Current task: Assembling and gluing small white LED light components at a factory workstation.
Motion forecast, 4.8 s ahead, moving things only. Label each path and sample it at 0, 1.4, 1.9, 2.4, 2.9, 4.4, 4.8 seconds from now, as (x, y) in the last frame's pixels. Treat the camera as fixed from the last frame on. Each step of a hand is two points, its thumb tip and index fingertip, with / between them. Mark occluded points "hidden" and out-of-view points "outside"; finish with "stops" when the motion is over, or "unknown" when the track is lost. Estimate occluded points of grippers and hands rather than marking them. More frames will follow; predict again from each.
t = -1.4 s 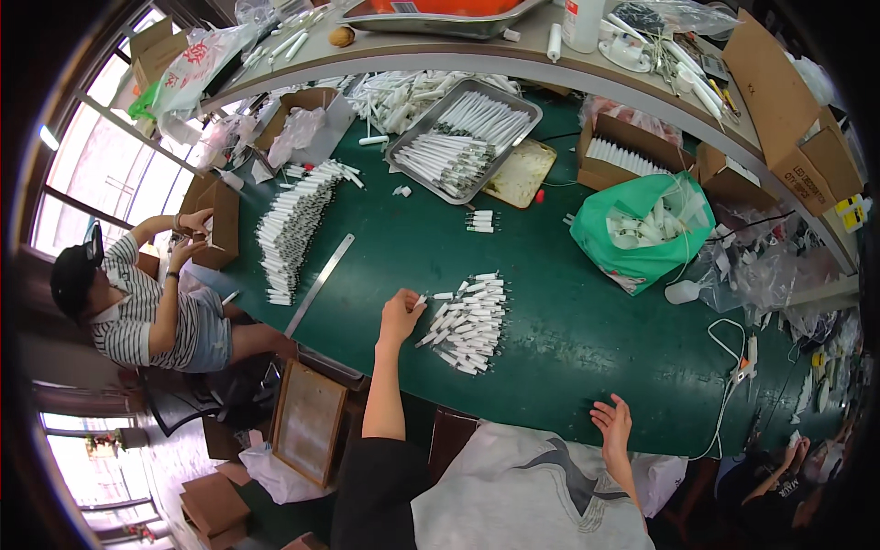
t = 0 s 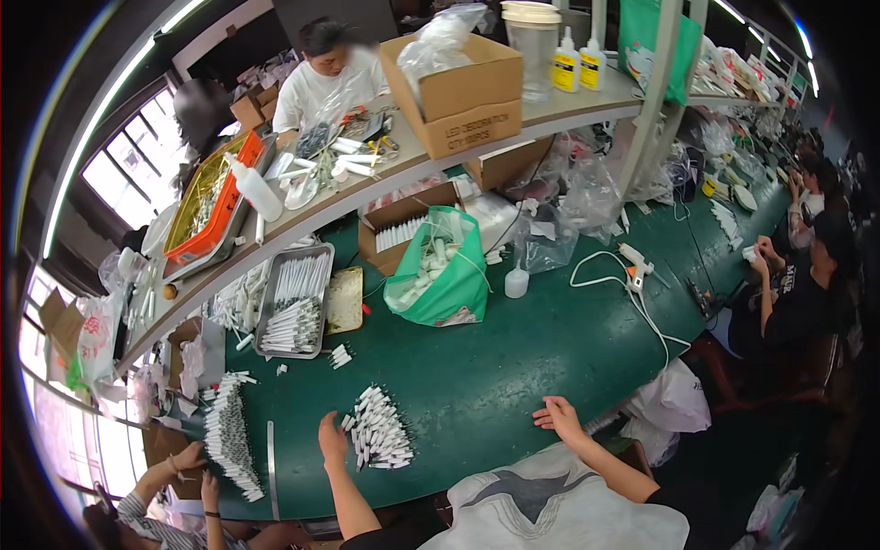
left hand: (338, 426)/(333, 412) (415, 435)/(402, 423) (502, 396)/(481, 377) (396, 469)/(397, 419) (532, 407)/(502, 364) (476, 432)/(453, 412) (479, 432)/(453, 413)
right hand: (547, 400)/(541, 399) (511, 397)/(501, 391) (503, 381)/(482, 385) (521, 427)/(498, 378) (528, 401)/(507, 354) (576, 391)/(568, 364) (552, 422)/(546, 393)

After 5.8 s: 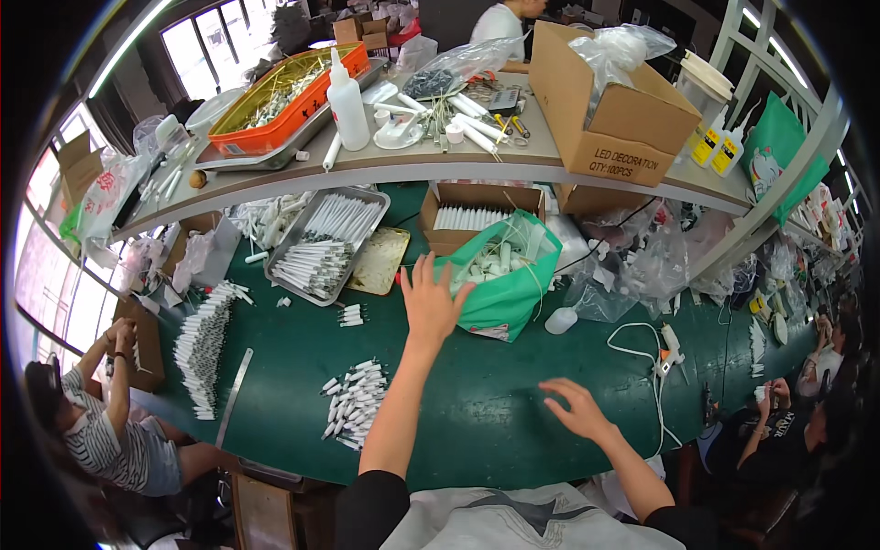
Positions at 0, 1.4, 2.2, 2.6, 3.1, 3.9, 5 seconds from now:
left hand: (467, 286)/(447, 260) (533, 447)/(520, 408) (602, 509)/(621, 451) (505, 468)/(487, 429) (552, 503)/(543, 413) (515, 469)/(538, 437) (474, 455)/(519, 439)
right hand: (546, 401)/(542, 385) (534, 417)/(492, 423) (587, 427)/(544, 416) (677, 416)/(641, 371) (574, 432)/(558, 406) (605, 481)/(598, 470) (501, 495)/(496, 499)

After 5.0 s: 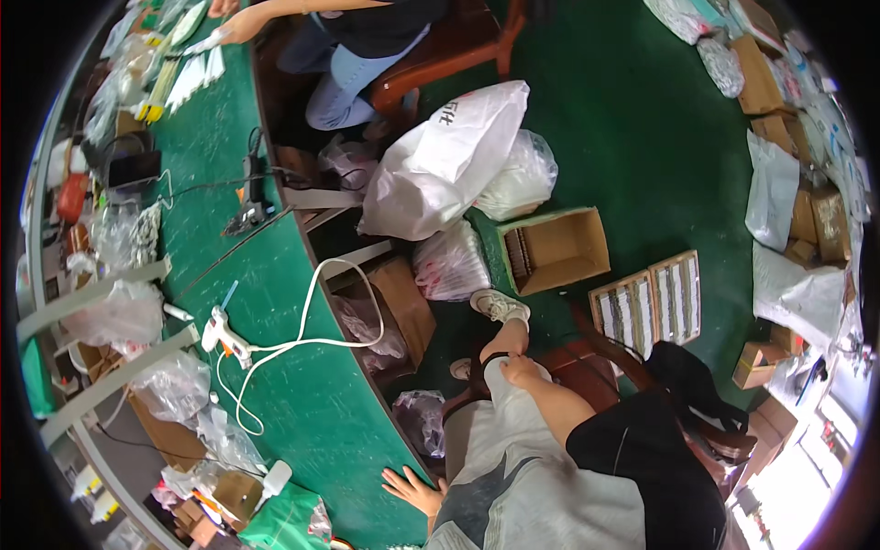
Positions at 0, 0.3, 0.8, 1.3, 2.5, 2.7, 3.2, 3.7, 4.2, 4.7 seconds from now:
left hand: (436, 480)/(401, 466) (428, 474)/(397, 465) (431, 470)/(403, 463) (405, 509)/(373, 522) (412, 545)/outside (437, 542)/(432, 549) (549, 494)/(554, 496) (545, 518)/(558, 509) (453, 523)/(434, 549) (450, 538)/(462, 540)
right hand: (499, 363)/(509, 353) (502, 360)/(510, 353) (488, 316)/(493, 315) (475, 317)/(482, 314) (466, 289)/(467, 287) (460, 281)/(458, 279) (410, 296)/(409, 292) (414, 295)/(414, 289) (458, 273)/(461, 266) (470, 279)/(476, 273)

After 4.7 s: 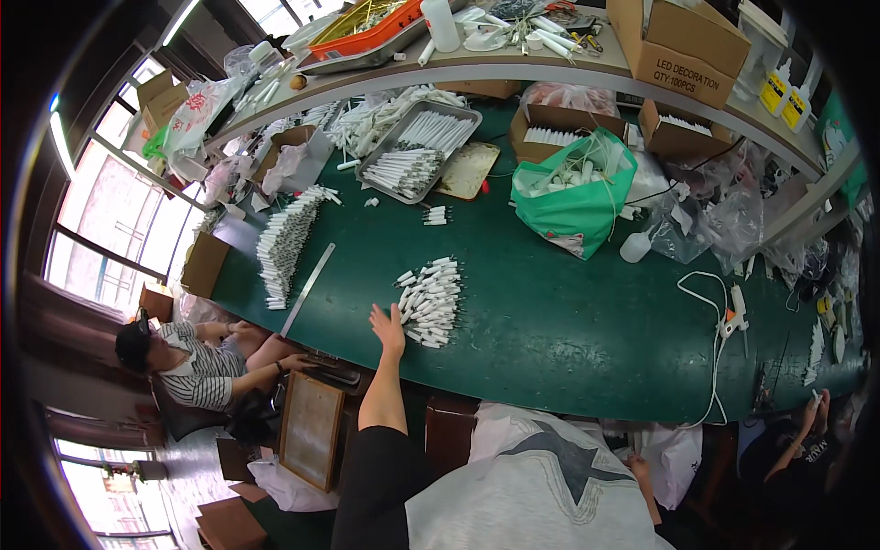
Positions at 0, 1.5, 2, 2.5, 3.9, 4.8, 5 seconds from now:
open cardboard box with green sides: (588, 491) (588, 491) (576, 490) (585, 491) (617, 497) (597, 499) (603, 502)
right hand: (627, 453)/(625, 455) (555, 472)/(539, 468) (535, 470)/(528, 476) (543, 472)/(536, 477) (570, 469)/(566, 472) (545, 467)/(539, 473) (549, 472)/(544, 475)

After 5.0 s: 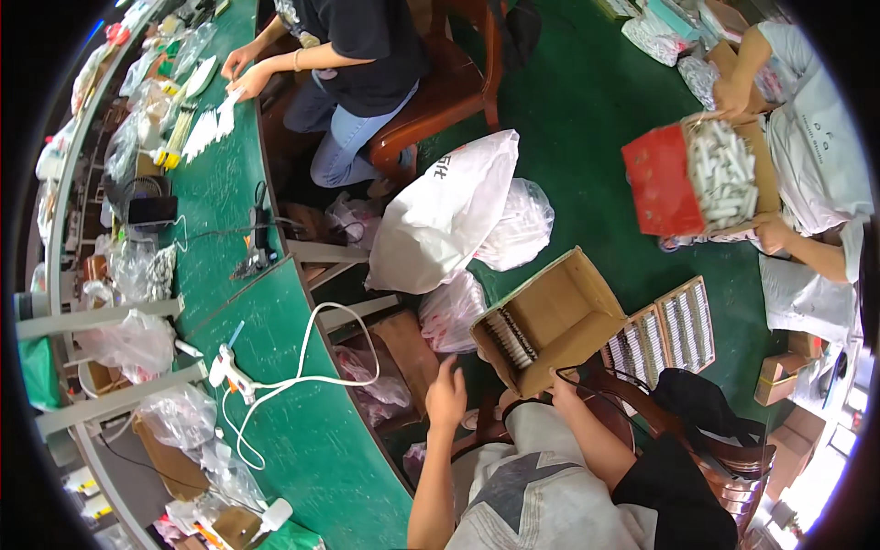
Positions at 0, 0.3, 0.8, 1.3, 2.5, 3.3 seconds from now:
open cardboard box with green sides: (549, 322) (529, 326) (495, 329) (469, 340) (447, 395) (449, 424)
left hand: (458, 370)/(452, 356) (467, 438)/(462, 433) (465, 408)/(461, 401) (467, 412)/(454, 408) (466, 452)/(460, 445) (477, 478)/(465, 469)
right hand: (551, 366)/(557, 362) (536, 372)/(544, 365) (515, 375)/(520, 365) (497, 385)/(498, 375) (494, 415)/(484, 410) (499, 431)/(496, 427)

